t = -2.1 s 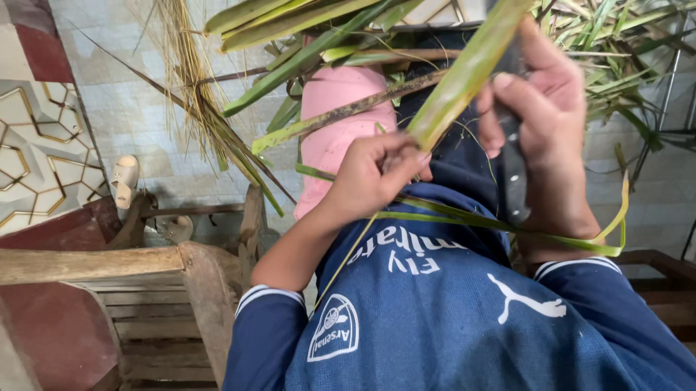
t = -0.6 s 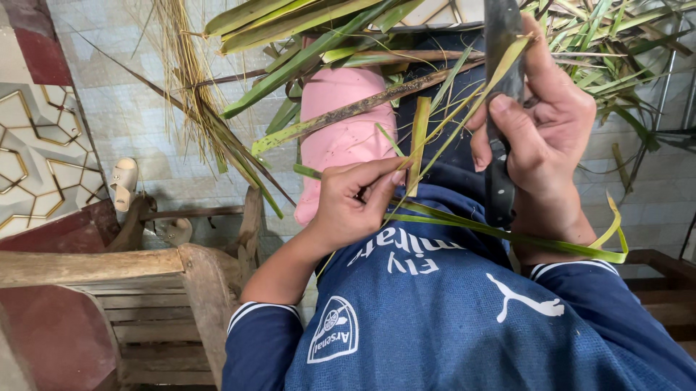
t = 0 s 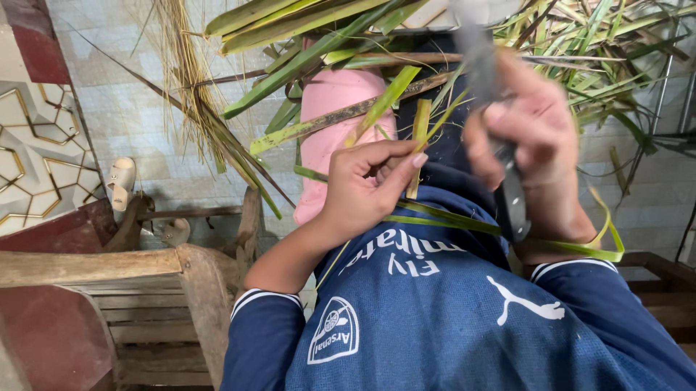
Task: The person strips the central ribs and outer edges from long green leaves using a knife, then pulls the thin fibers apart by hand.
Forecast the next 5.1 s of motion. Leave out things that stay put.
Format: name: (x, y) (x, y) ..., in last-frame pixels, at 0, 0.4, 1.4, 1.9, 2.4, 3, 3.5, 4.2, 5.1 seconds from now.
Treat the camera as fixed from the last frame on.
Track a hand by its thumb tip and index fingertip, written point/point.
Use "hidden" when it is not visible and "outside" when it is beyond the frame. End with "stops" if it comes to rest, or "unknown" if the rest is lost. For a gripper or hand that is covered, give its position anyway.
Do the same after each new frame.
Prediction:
black-handled knife: (492, 114) (484, 129) (481, 135) (493, 117) (462, 142) (478, 132) (532, 91) (502, 99) (561, 90)
yellow-green leaf with thin rib: (440, 122) (452, 98) (453, 106) (454, 112) (461, 94) (459, 105) (463, 106) (449, 84) (464, 92)
left hand: (421, 160)/(421, 146) (424, 148)/(421, 141) (420, 159)/(417, 162) (410, 175)/(413, 166) (428, 140)/(433, 122) (411, 159)/(419, 143) (396, 173)/(406, 160) (411, 148)/(415, 142) (406, 167)/(409, 163)
right hand: (488, 119)/(491, 54) (476, 128)/(444, 67) (473, 136)/(446, 75) (487, 117)/(477, 46) (455, 144)/(440, 81) (471, 136)/(459, 68) (522, 74)/outside (502, 81)/(479, 33) (556, 67)/(533, 26)

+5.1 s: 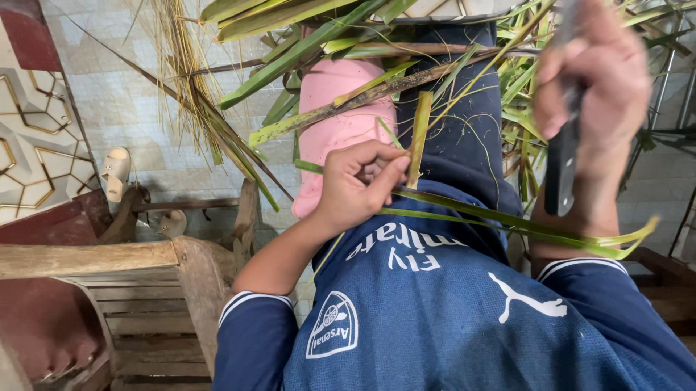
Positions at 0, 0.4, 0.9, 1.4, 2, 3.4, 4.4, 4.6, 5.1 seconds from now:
black-handled knife: (568, 87) (529, 69) (582, 70) (621, 71) (614, 150) (192, 97) (198, 95) stops
yellow-green leaf with thin rib: (468, 87) (327, 85) (105, 114) (112, 118) hidden hidden hidden hidden hidden
long bent green leaf strip: (500, 217) (500, 217) (477, 188) (488, 171) (435, 128) (550, 103) (454, 154) (454, 154) (601, 55)
brown spotted leaf strip: (348, 103) (348, 103) (351, 101) (588, 33) (599, 52) hidden hidden hidden hidden
left hand: (407, 163)/(410, 159) (239, 134)/(263, 102) (130, 114)/(109, 83) (153, 140)/(145, 119) (169, 158)/(169, 129) (256, 138)/(273, 132) (261, 137)/(278, 130) stops
right hand: (562, 63)/(541, 19) (503, 63)/(505, 34) (416, 105)/(401, 67) (619, 47)/(611, 8) (612, 119)/(647, 107) (443, 76)/(435, 66) (613, 47)/(612, 47) (540, 90)/outside (597, 77)/(631, 22)

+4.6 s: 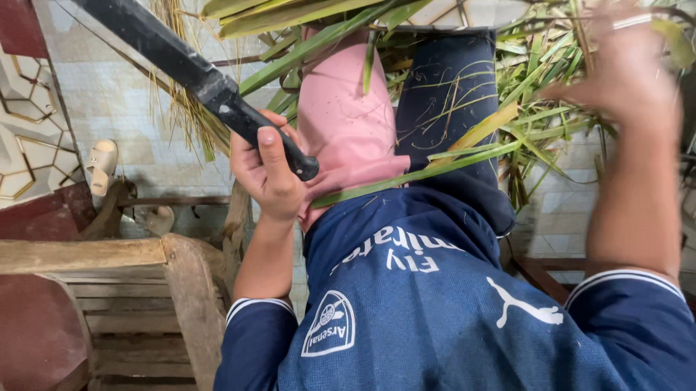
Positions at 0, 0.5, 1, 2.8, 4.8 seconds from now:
black-handled knife: (201, 81) (203, 87) (218, 83) (230, 67) (234, 78)
long bent green leaf strip: (457, 163) (598, 71) hidden hidden hidden
left hand: (266, 132)/(282, 124) (267, 135)/(282, 129) (278, 134)/(295, 129) (282, 113)/(290, 113) (287, 124)/(292, 118)
right hand: (536, 102)/outside (589, 92)/(621, 41) (501, 88)/(496, 92) unknown

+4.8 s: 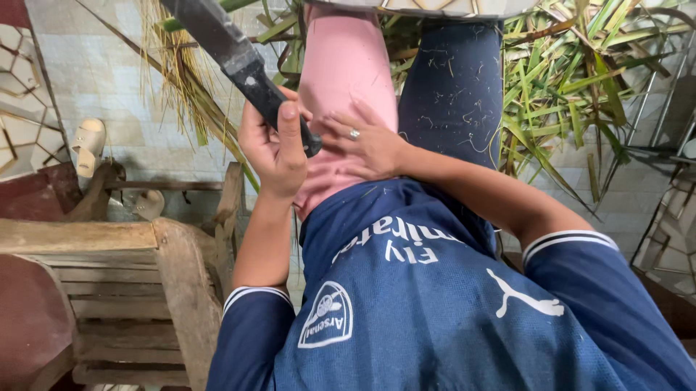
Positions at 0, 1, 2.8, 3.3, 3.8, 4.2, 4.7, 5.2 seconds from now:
black-handled knife: (234, 54) (241, 62) (517, 14) (517, 6) outside (493, 32) (441, 57) (445, 75)
long green leaf with thin rib: (234, 4) (234, 4) (319, 25) (252, 19) (168, 11) (377, 11) (401, 20) (442, 21)
left hand: (289, 107)/(294, 100) (294, 109)/(298, 104) (262, 79)/(258, 61) unknown
right hand: (342, 162)/(315, 145) (372, 115)/(356, 86) (491, 27)/(497, 24) unknown

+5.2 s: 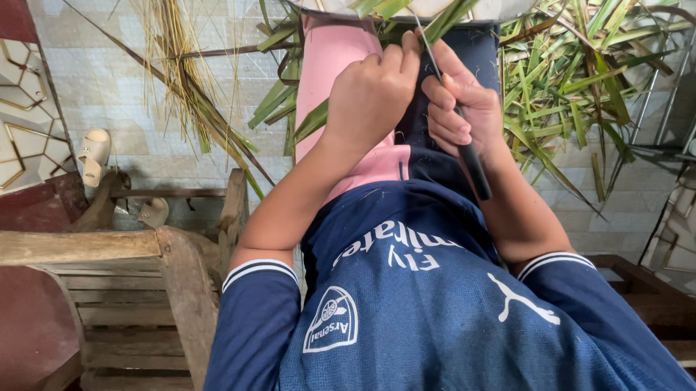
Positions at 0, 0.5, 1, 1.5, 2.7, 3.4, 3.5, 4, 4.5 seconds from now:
black-handled knife: (440, 81) (447, 84) (455, 83) (460, 92) (498, 85) (552, 57) (554, 62) (515, 88) (517, 84)
long green leaf with thin rib: (435, 29) (448, 27) (455, 29) (469, 39) (462, 51) (497, 37) (488, 47) (485, 50) (487, 53)
left hand: (397, 61)/(406, 37) (403, 74)/(419, 49) (431, 59)/(414, 94) (421, 83)/(432, 65) (385, 129)/(392, 122) (402, 119)/(394, 123) (372, 128)/(379, 126) (327, 134)/(341, 132) (338, 133)/(336, 124)
right hand: (444, 84)/(427, 34) (453, 98)/(442, 42) (462, 101)/(453, 40) (464, 96)/(443, 61) (486, 61)/(482, 30) (551, 27)/outside (550, 32)/outside (511, 73)/(521, 35) (510, 74)/(506, 29)

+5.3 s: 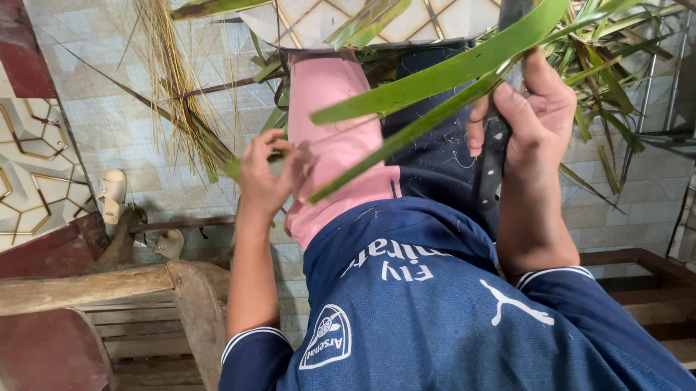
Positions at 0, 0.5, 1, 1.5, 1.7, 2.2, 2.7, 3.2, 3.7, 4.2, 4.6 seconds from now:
black-handled knife: (503, 96) (497, 111) (446, 132) (456, 130) (462, 145) (493, 131) (566, 117) (577, 113) (416, 147) (616, 90) (401, 146)
long green leaf with thin rib: (457, 76) (463, 87) (438, 100) (445, 106) (445, 108) (438, 118) (449, 107) (448, 109) (427, 104) (412, 96) (410, 97)
left hand: (301, 152)/(295, 152) (344, 157)/(348, 151) (351, 161)/(358, 143) (370, 165)/(373, 155) (371, 161)/(380, 155) (362, 164)/(369, 159) (328, 164)/(339, 162) (313, 170)/(316, 170) (373, 143)/(379, 139) (304, 157)/(314, 143) (379, 140)/(389, 158)
right hand: (494, 87)/(503, 27) (492, 98)/(499, 57) (443, 131)/(446, 76) (444, 134)/(430, 87) (454, 135)/(440, 82) (486, 112)/(483, 58) (565, 85)/(585, 44) (576, 88)/(600, 38) (419, 158)/(409, 95) (645, 36)/(615, 60) (403, 152)/(387, 104)

